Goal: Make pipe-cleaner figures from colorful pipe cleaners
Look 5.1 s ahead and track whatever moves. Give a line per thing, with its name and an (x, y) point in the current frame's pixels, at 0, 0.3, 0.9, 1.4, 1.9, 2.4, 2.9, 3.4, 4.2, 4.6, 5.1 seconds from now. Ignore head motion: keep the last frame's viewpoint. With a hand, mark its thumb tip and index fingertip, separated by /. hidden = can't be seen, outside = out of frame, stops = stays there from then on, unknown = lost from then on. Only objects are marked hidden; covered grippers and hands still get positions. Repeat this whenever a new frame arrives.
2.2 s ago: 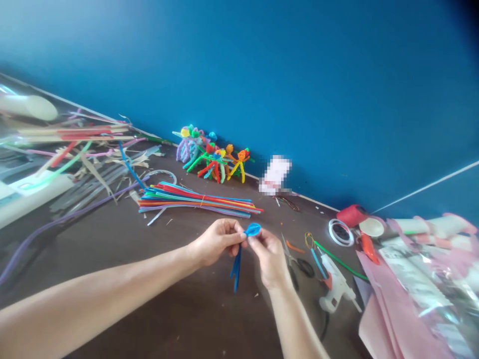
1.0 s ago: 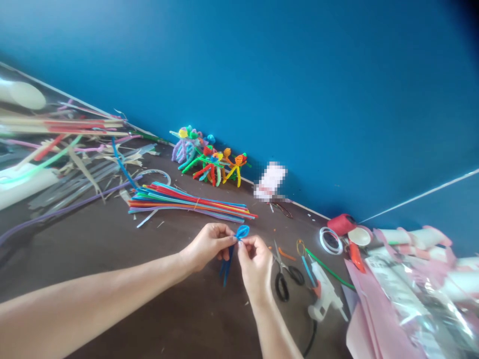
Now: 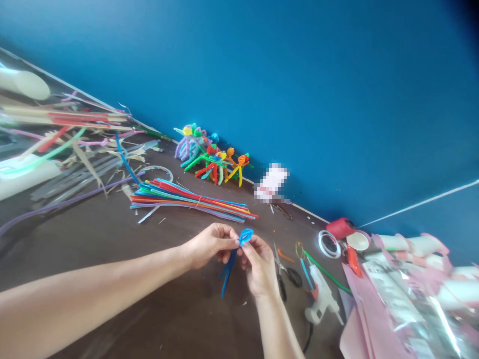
blue pipe-cleaner figure with looped head: (234, 253) (234, 253) (232, 253) (236, 250) (236, 249) (240, 246) (241, 245) (228, 260) (227, 263) (223, 264) (230, 262)
left hand: (241, 242)/(237, 245) (242, 242)/(237, 246) (241, 246)/(236, 251) (237, 247)/(236, 253) (237, 245)/(234, 250) (235, 246)/(234, 252) (237, 245)/(233, 252) (238, 254)/(238, 258) (239, 258)/(238, 258) (234, 260)/(236, 260) (242, 255)/(239, 252)
right hand: (244, 242)/(242, 244) (243, 243)/(243, 245) (241, 244)/(242, 246) (241, 245)/(243, 247) (242, 243)/(243, 246) (242, 243)/(241, 246) (242, 244)/(243, 246) (241, 255)/(243, 249) (242, 262)/(243, 258) (238, 262)/(240, 260) (241, 257)/(243, 256)

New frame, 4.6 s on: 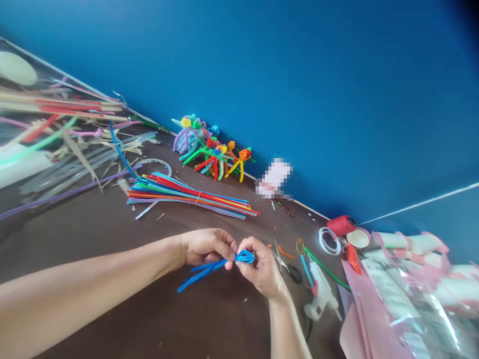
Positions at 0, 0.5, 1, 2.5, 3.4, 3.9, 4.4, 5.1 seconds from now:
blue pipe-cleaner figure with looped head: (223, 262) (230, 260) (234, 253) (235, 260) (232, 264) (231, 255) (234, 254) (237, 254)
left hand: (235, 258)/(237, 258) (243, 253)/(240, 250) (245, 249)/(239, 246) (243, 248)/(240, 257) (244, 253)/(239, 257) (243, 241)/(239, 246) (242, 241)/(238, 245) (245, 247)/(239, 249)
right hand: (239, 261)/(241, 259) (242, 256)/(244, 255) (243, 249)/(246, 252) (243, 249)/(242, 252) (241, 254)/(241, 258) (242, 243)/(240, 246) (250, 237)/(247, 237) (249, 242)/(248, 233)

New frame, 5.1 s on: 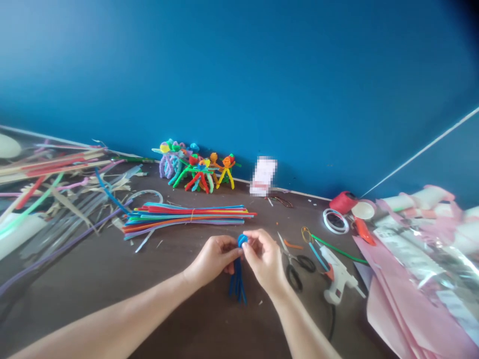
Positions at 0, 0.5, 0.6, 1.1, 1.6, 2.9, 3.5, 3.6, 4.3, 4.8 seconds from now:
blue pipe-cleaner figure with looped head: (239, 259) (239, 260) (239, 261) (239, 261) (244, 257) (238, 245) (237, 238) (237, 238) (236, 239) (233, 244)
left hand: (245, 250)/(242, 254) (245, 251)/(238, 256) (245, 251)/(238, 256) (244, 251)/(239, 256) (241, 244)/(238, 237) (229, 232)/(229, 239) (229, 230)/(232, 240) (230, 232)/(233, 239) (228, 227)/(229, 237) (229, 231)/(224, 240)
right hand: (246, 244)/(244, 236) (250, 247)/(243, 240) (251, 247)/(243, 241) (250, 246)/(241, 243) (247, 240)/(243, 235) (238, 245)/(236, 250) (238, 243)/(240, 248) (238, 243)/(239, 247) (236, 243)/(237, 248) (235, 248)/(237, 253)

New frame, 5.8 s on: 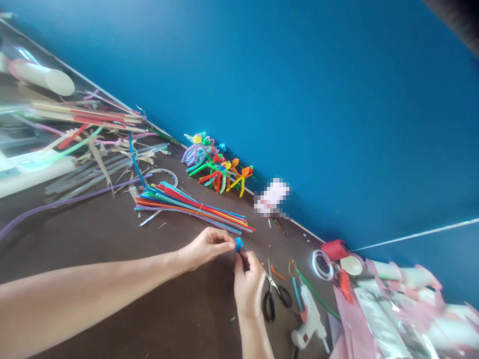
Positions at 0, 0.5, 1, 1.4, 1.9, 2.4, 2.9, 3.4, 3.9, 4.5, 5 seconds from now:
blue pipe-cleaner figure with looped head: (239, 248) (236, 248) (240, 248) (242, 249) (235, 247) (233, 249) (243, 257) (240, 256) (236, 247) (234, 251) (232, 255)
left hand: (236, 244)/(233, 250) (234, 238)/(230, 248) (232, 234)/(231, 244) (238, 247)/(237, 250) (235, 241)/(234, 251) (233, 236)/(233, 246) (239, 247)/(239, 248) (239, 260)/(237, 260) (238, 243)/(231, 249) (238, 244)/(234, 249) (238, 251)/(231, 256)
right hand: (239, 256)/(236, 255) (240, 254)/(236, 255) (241, 252)/(240, 253) (240, 253)/(242, 245) (237, 255)/(230, 253) (234, 253)/(228, 257) (252, 247)/(246, 247) (249, 248)/(240, 247) (236, 259)/(236, 261) (232, 261)/(232, 261) (236, 258)/(234, 266)

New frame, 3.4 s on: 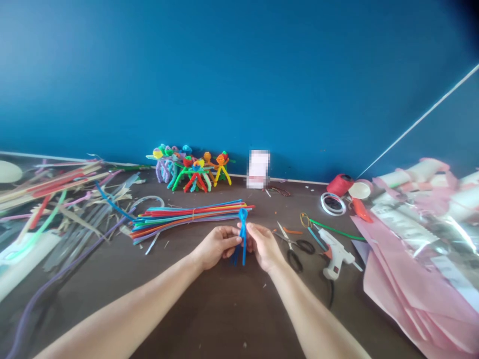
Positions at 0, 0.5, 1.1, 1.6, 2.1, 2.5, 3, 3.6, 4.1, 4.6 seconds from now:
blue pipe-cleaner figure with looped head: (243, 234) (236, 229) (236, 233) (236, 238) (235, 231) (234, 234) (232, 235) (227, 228) (229, 230) (231, 233)
left hand: (243, 238)/(243, 239) (236, 226)/(234, 233) (236, 226)/(236, 232) (239, 232)/(236, 239) (237, 227)/(241, 227) (237, 226)/(242, 229) (236, 225)/(238, 231) (227, 221)/(228, 228) (229, 223)/(231, 228) (231, 224)/(236, 229)
right hand: (248, 224)/(241, 228) (239, 239)/(242, 241) (236, 242)/(238, 242) (240, 239)/(241, 246) (243, 234)/(239, 242) (242, 235)/(236, 244) (241, 238)/(234, 243) (243, 235)/(240, 244) (238, 240)/(237, 239) (239, 238)/(236, 244)

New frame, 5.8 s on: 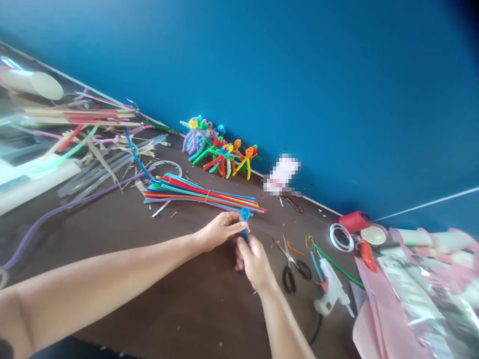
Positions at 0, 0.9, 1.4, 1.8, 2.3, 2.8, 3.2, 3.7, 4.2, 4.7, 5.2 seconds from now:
blue pipe-cleaner figure with looped head: (245, 228) (241, 219) (239, 219) (237, 214) (236, 212) (237, 219) (234, 218) (241, 215) stops
left hand: (249, 225)/(247, 230) (242, 213)/(245, 217) (248, 229)/(247, 231) (246, 220)/(245, 221) (245, 218)/(244, 219) (250, 233)/(250, 229) (248, 227)/(246, 229) (248, 223)/(248, 215) (243, 215)/(243, 215) (244, 218)/(243, 218) (248, 226)/(249, 224)
right hand: (239, 238)/(235, 244) (248, 235)/(243, 249) (250, 237)/(246, 252) (253, 233)/(247, 229) (254, 233)/(248, 231) (252, 236)/(243, 244) (257, 233)/(249, 244) (256, 233)/(251, 246) (255, 232)/(252, 229) (253, 234)/(250, 226) (254, 235)/(245, 231)

